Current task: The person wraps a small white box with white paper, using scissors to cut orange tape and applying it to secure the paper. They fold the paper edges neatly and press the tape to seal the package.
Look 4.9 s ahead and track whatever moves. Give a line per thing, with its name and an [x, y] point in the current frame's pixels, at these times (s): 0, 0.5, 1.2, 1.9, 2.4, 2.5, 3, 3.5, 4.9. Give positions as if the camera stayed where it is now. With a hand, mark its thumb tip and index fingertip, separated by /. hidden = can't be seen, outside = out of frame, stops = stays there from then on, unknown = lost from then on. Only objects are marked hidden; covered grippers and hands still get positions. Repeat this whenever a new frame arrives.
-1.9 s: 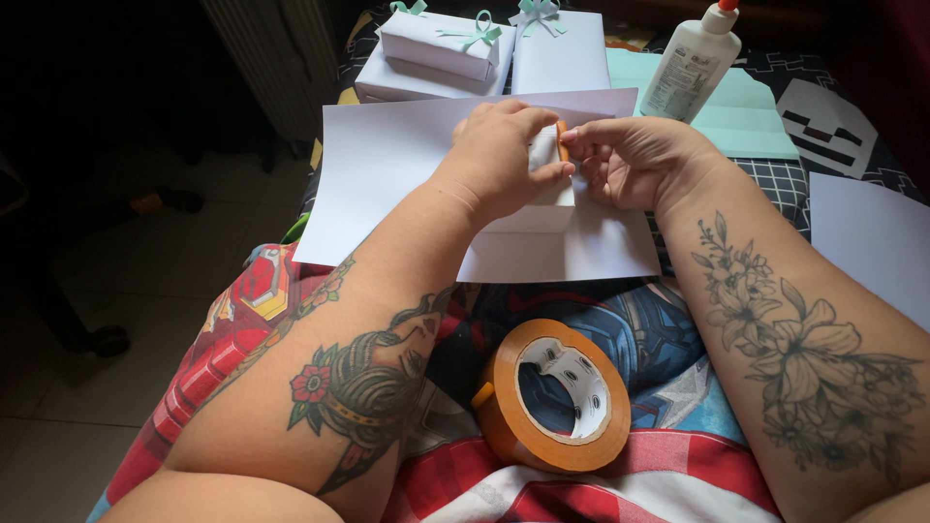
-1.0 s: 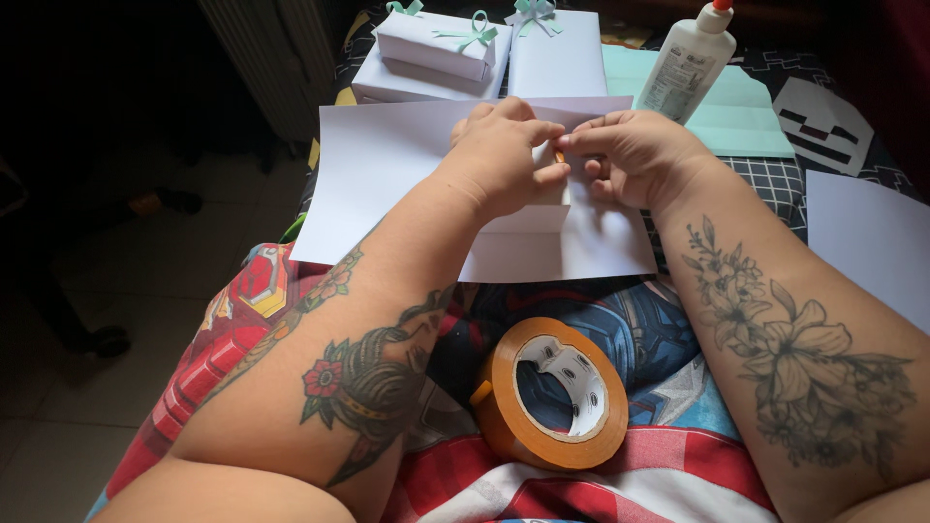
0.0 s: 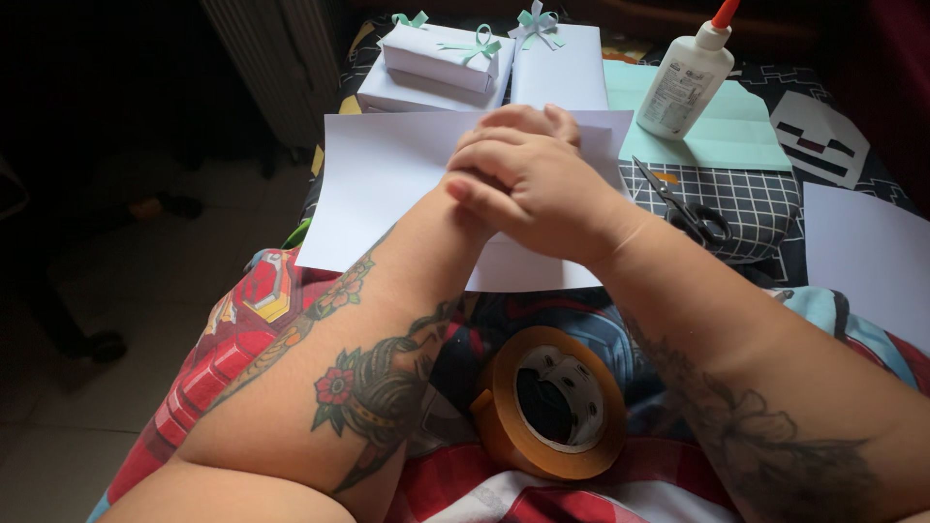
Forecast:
orange tape roll: [549, 402] [549, 402] [549, 402] [542, 374] [587, 175] [588, 173] [621, 174] [634, 239] [534, 318]
left hand: [577, 172]/[581, 135] [550, 176]/[548, 125] [541, 155]/[535, 137] [491, 123]/[500, 108] [516, 89]/[541, 128] [532, 99]/[558, 126] [626, 204]/[638, 148] [654, 242]/[659, 232] [568, 254]/[568, 232]
right hand: [454, 191]/[453, 176] [505, 167]/[490, 168] [544, 228]/[540, 226] [545, 333]/[514, 305] [612, 146]/[609, 131] [615, 144]/[611, 128] [688, 93]/[666, 79] [649, 148]/[639, 145] [578, 230]/[579, 230]

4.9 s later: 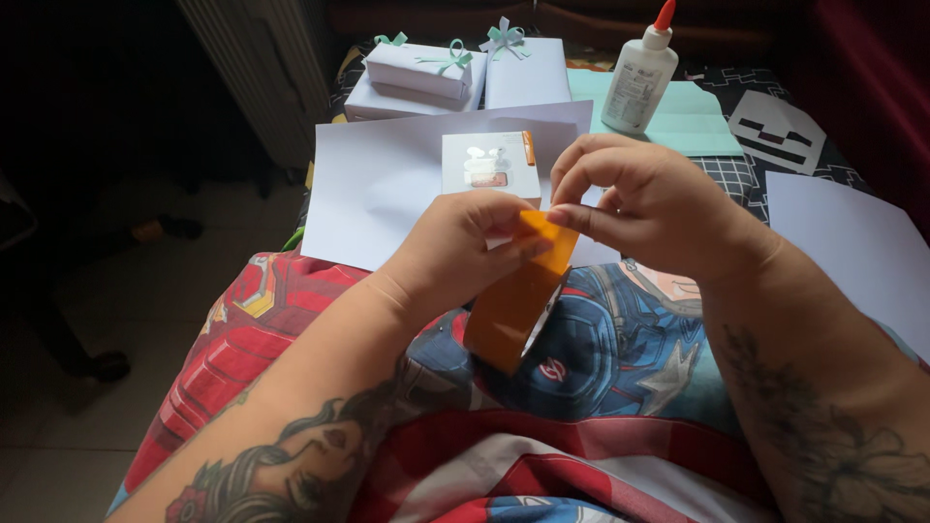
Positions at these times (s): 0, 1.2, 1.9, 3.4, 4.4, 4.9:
orange tape roll: [517, 302] [530, 315] [527, 314] [520, 320] [522, 323] [509, 319]
black-handled scissors: hidden [682, 191] [643, 237] [620, 240] [599, 246] [594, 248]
left hand: [548, 241]/[548, 220] [523, 211]/[526, 216] [518, 213]/[523, 215] [517, 213]/[521, 216] [522, 219]/[528, 222] [519, 211]/[527, 202]
right hand: [557, 217]/[558, 216] [701, 203]/[706, 201] [669, 268]/[651, 234] [640, 251]/[636, 243] [625, 261]/[615, 248] [616, 262]/[610, 254]

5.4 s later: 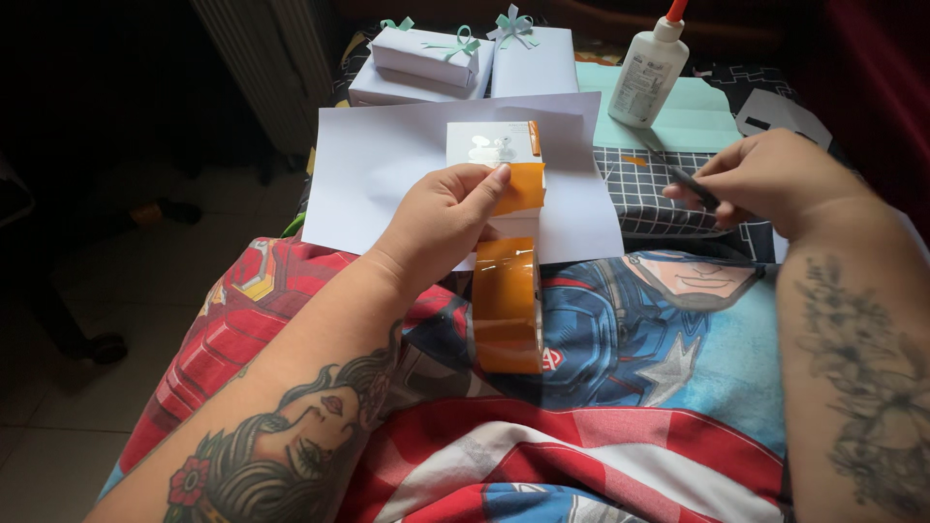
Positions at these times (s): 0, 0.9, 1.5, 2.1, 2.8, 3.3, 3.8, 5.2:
orange tape roll: [507, 305] [498, 306] [489, 349] [504, 345] stops
black-handled scissors: [689, 185] [647, 195] [647, 195] [647, 195] hidden hidden hidden hidden
cut piece of orange tape: [520, 187] [511, 186] [542, 104] [541, 125] [540, 122] [559, 134] [570, 117] [535, 137]
left hand: [504, 174]/[520, 191] [498, 174]/[513, 195] [502, 33]/[539, 107] [501, 58]/[544, 127] [522, 99]/[544, 112] [552, 117]/[565, 124] [507, 95]/[529, 117] [529, 103]/[537, 120]
right hand: [682, 183]/[690, 186] [492, 351]/[492, 347] [518, 358]/[545, 340] [549, 104]/[546, 97] [570, 103]/[564, 89] [574, 103]/[563, 97] [585, 92]/[586, 67] [547, 128]/[558, 78]

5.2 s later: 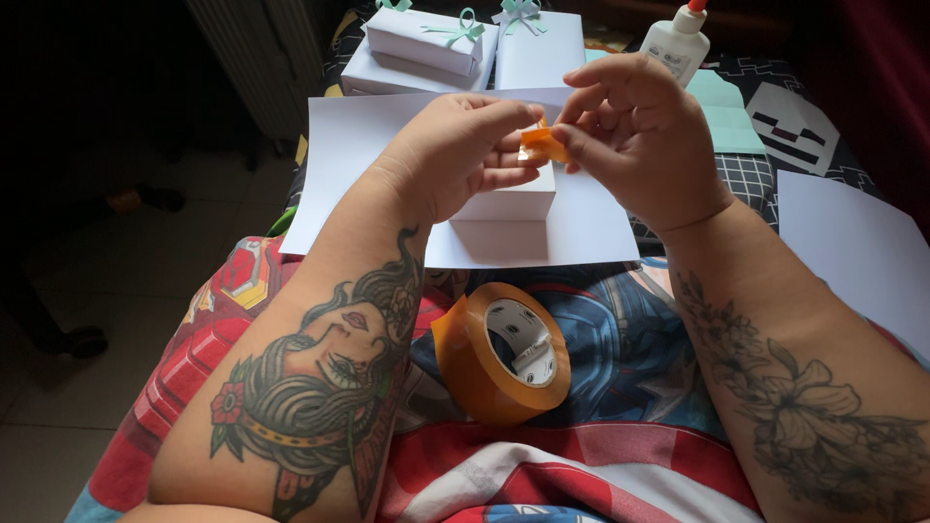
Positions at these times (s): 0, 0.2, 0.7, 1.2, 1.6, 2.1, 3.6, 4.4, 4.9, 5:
cut piece of orange tape: [543, 144] [541, 149] [549, 149] [544, 149] [541, 149] [544, 149] [547, 142] [551, 123] [551, 131] [551, 131]
left hand: [538, 110]/[544, 126] [536, 119]/[540, 135] [533, 138]/[532, 107] [526, 112]/[534, 126] [536, 126]/[536, 139] [530, 138]/[528, 137] [537, 106]/[505, 95] [522, 128]/[485, 67] [541, 128]/[508, 31] [539, 127]/[505, 33]
right hand: [556, 135]/[570, 85] [550, 140]/[565, 95] [558, 140]/[569, 86] [555, 144]/[570, 88] [549, 145]/[560, 106] [545, 146]/[556, 108] [564, 139]/[574, 78] [558, 145]/[577, 86] [569, 127]/[567, 141] [571, 127]/[571, 142]

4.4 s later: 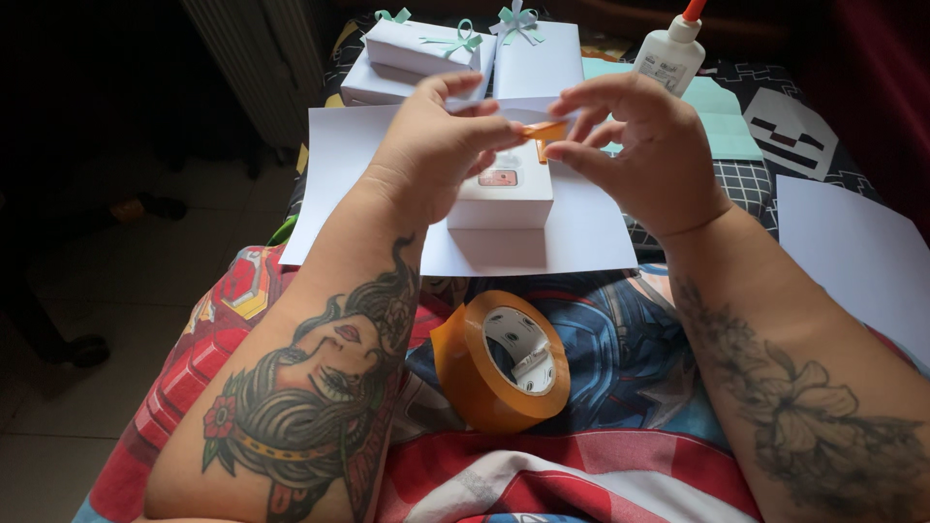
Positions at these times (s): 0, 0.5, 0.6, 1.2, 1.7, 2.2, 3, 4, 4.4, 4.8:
cut piece of orange tape: [543, 131] [543, 138] [544, 138] [527, 158] [527, 169] [530, 155] [556, 164] [548, 155] [551, 163] [539, 158]
left hand: [515, 136]/[478, 77] [533, 136]/[499, 42] [531, 135]/[496, 43] [514, 122]/[482, 77] [531, 137]/[527, 132] [535, 140]/[540, 144] [539, 156]/[543, 133] [535, 147]/[527, 132] [549, 137]/[540, 132] [535, 137]/[525, 124]
right hand: [550, 152]/[567, 94] [561, 135]/[560, 148] [563, 134]/[564, 148] [548, 160]/[550, 164] [553, 164]/[550, 164] [552, 159]/[553, 154] [566, 145]/[560, 141] [559, 148]/[563, 149] [553, 145]/[555, 141] [548, 148]/[548, 126]

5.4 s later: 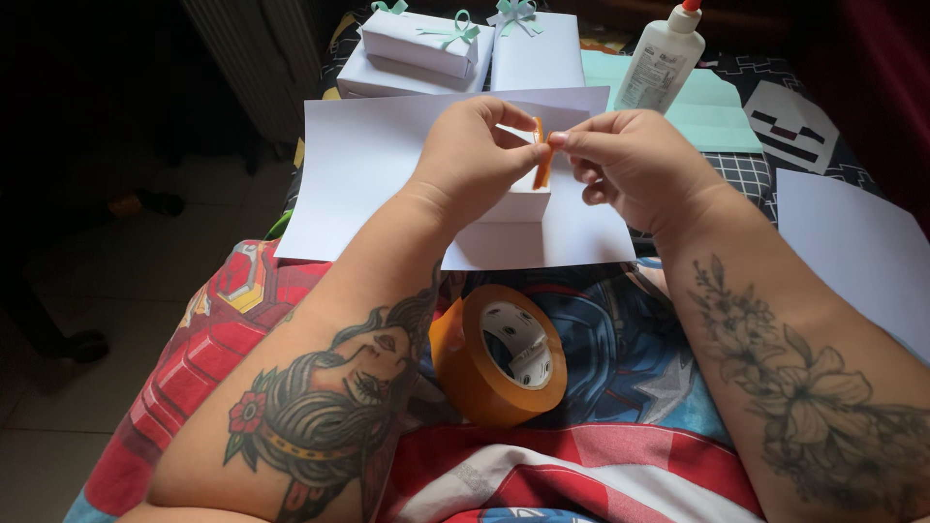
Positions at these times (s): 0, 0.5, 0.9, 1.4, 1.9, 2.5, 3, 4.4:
white wrapping paper sheet: [403, 166] [403, 166] [403, 166] [403, 166] [403, 166] [403, 166] [403, 166] [448, 149]
left hand: [547, 150]/[529, 127] [537, 184]/[531, 161] [541, 189]/[533, 165] [540, 188]/[538, 169] [543, 198]/[541, 174] [538, 206]/[536, 171] [508, 151]/[503, 139] [523, 153]/[524, 133]
right hand: [558, 134]/[559, 149] [551, 142]/[561, 157] [548, 146]/[555, 157] [548, 152]/[556, 160] [543, 160]/[552, 160] [541, 158]/[545, 156] [550, 142]/[545, 156] [549, 157]/[545, 160]

